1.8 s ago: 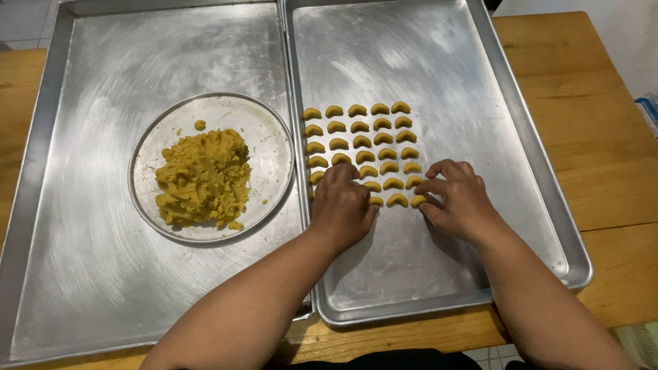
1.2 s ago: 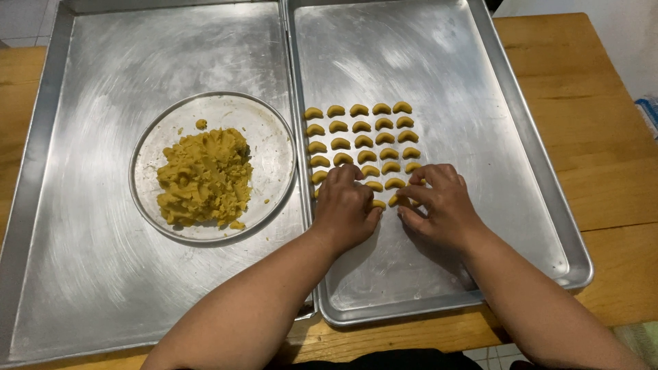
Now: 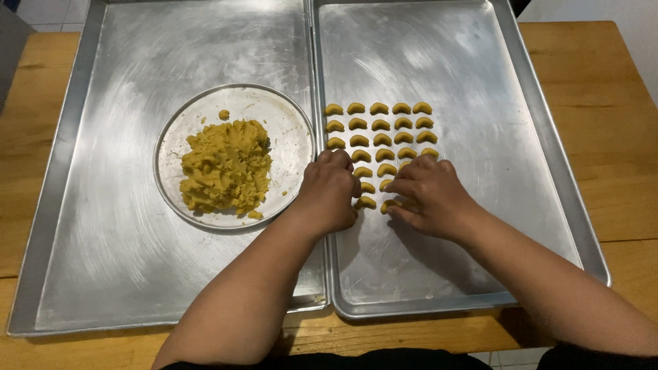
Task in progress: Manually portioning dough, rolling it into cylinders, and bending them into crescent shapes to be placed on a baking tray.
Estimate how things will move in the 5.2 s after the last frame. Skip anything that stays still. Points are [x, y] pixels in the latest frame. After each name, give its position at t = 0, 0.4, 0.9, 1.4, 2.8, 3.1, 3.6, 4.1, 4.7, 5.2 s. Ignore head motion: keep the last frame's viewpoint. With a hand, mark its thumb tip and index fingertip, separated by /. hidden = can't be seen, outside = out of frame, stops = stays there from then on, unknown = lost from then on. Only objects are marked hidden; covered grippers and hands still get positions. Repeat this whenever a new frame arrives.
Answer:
yellow dough crescent: [425, 174] [425, 174] [425, 174] [425, 174] [425, 174] [425, 174] [425, 174] [425, 174] [425, 174] [411, 182]
left hand: [351, 213]/[356, 198] [340, 211]/[338, 194] [345, 211]/[337, 196] [338, 188]/[336, 181] [344, 212]/[341, 199] [362, 219]/[352, 201] [370, 213]/[366, 205] [373, 217]/[373, 202] [373, 195]/[379, 182] [379, 195]/[386, 191]
right hand: [391, 209]/[389, 195] [370, 207]/[372, 195] [367, 212]/[371, 203] [395, 180]/[392, 175] [388, 217]/[391, 207] [402, 213]/[403, 197] [417, 214]/[412, 205] [439, 211]/[438, 194] [421, 187]/[423, 174] [411, 194]/[412, 183]

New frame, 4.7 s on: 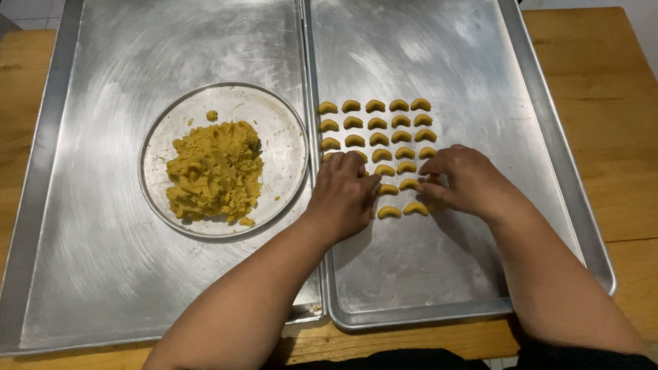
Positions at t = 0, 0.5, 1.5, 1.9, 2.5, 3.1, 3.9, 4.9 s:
left hand: [370, 198]/[376, 185] [376, 198]/[383, 194] [355, 199]/[353, 188] [355, 202]/[352, 194] [335, 191]/[334, 185] [332, 182]/[327, 175] [356, 189]/[359, 179] [351, 184]/[350, 175]
right hand: [420, 189]/[422, 175] [409, 196]/[410, 184] [436, 196]/[434, 180] [420, 186]/[417, 170] [399, 159]/[389, 153] [389, 176]/[391, 165] [419, 172]/[419, 161] [409, 178]/[410, 170]

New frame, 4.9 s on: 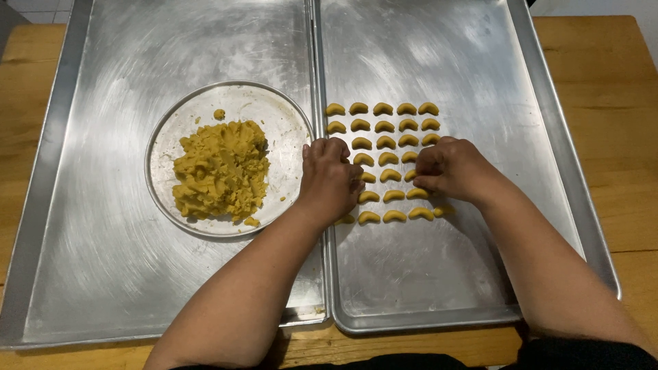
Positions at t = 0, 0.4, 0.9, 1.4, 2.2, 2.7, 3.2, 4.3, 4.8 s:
left hand: [358, 186]/[357, 177] [359, 186]/[356, 180] [361, 187]/[356, 180] [341, 167]/[351, 163] [334, 163]/[341, 156] [336, 164]/[340, 158] [356, 174]/[359, 163] [364, 224]/[364, 212] [343, 220]/[342, 204]
right hand: [417, 182]/[418, 173] [397, 176]/[400, 170] [397, 182]/[399, 168] [441, 183]/[440, 167] [431, 159]/[426, 150] [413, 161]/[413, 151] [409, 166]/[402, 153] [399, 228]/[397, 218] [426, 224]/[418, 214]

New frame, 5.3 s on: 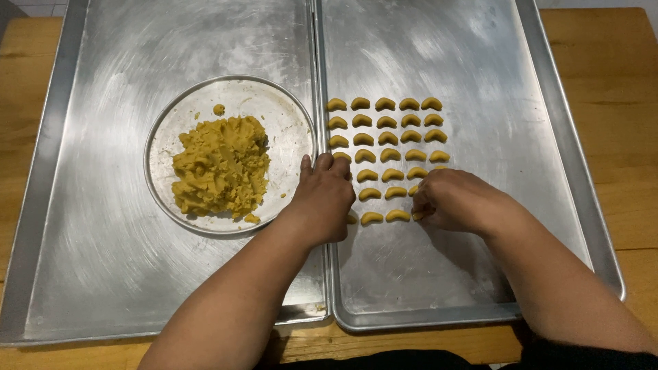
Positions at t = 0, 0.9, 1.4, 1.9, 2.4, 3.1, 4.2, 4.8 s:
left hand: [346, 222]/[343, 208] [405, 238]/[416, 207] [405, 233]/[405, 190] [395, 232]/[401, 211] [369, 193]/[381, 190] [384, 204]/[394, 192] [359, 199]/[358, 189] [365, 207]/[361, 193]
right hand: [428, 223]/[420, 217] [448, 218]/[442, 205] [464, 210]/[458, 195] [455, 207]/[452, 195] [461, 218]/[455, 207] [447, 202]/[441, 187] [421, 203]/[422, 191] [393, 196]/[401, 193]

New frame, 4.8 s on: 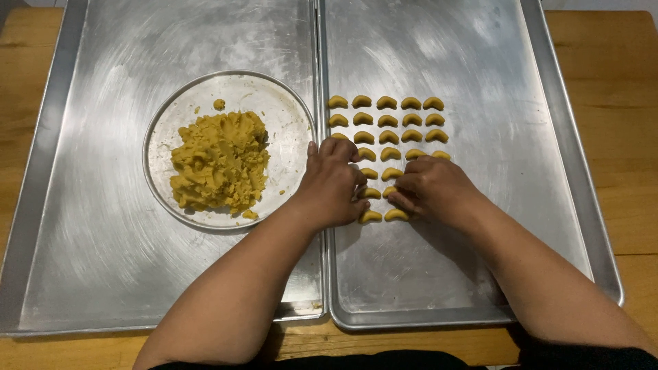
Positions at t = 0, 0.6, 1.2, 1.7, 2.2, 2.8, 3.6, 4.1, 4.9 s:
left hand: [364, 205]/[360, 191] [339, 198]/[341, 190] [337, 177]/[337, 167] [338, 181]/[337, 175] [336, 161]/[338, 148] [337, 161]/[336, 156] [355, 167]/[360, 156] [354, 166]/[362, 147] [350, 167]/[357, 167]
right hand: [392, 194]/[400, 192] [413, 168]/[405, 160] [432, 165]/[421, 157] [420, 179]/[414, 171] [414, 158]/[414, 146] [415, 158]/[416, 147] [394, 158]/[391, 147] [442, 164]/[443, 152] [416, 161]/[419, 149]

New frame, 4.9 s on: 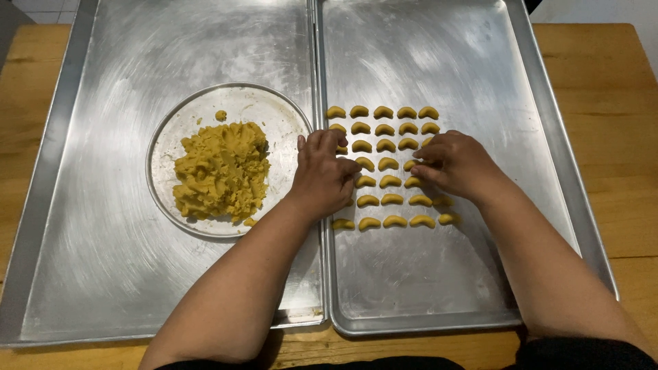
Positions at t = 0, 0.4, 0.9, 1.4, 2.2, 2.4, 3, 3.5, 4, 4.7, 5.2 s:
small lump of yellow dough: hidden hidden hidden hidden hidden hidden [258, 180] [238, 197] hidden hidden hidden
left hand: [350, 175]/[356, 174] [350, 177]/[357, 176] [328, 144]/[338, 124] [300, 124]/[305, 96] [186, 152]/[193, 129] [209, 157]/[213, 134] [201, 147]/[258, 147] [183, 144]/[267, 147] [145, 159]/[250, 146] [152, 309]/[131, 183] [167, 154]/[246, 133]
right hand: [414, 168]/[417, 156] [412, 167]/[413, 158] [441, 133]/[431, 124] [442, 122]/[450, 102] [262, 160]/[248, 141] [260, 157]/[255, 147] [267, 177]/[265, 169] [265, 179]/[257, 172] [202, 223]/[192, 140] [190, 266]/[186, 152] [184, 307]/[152, 198]

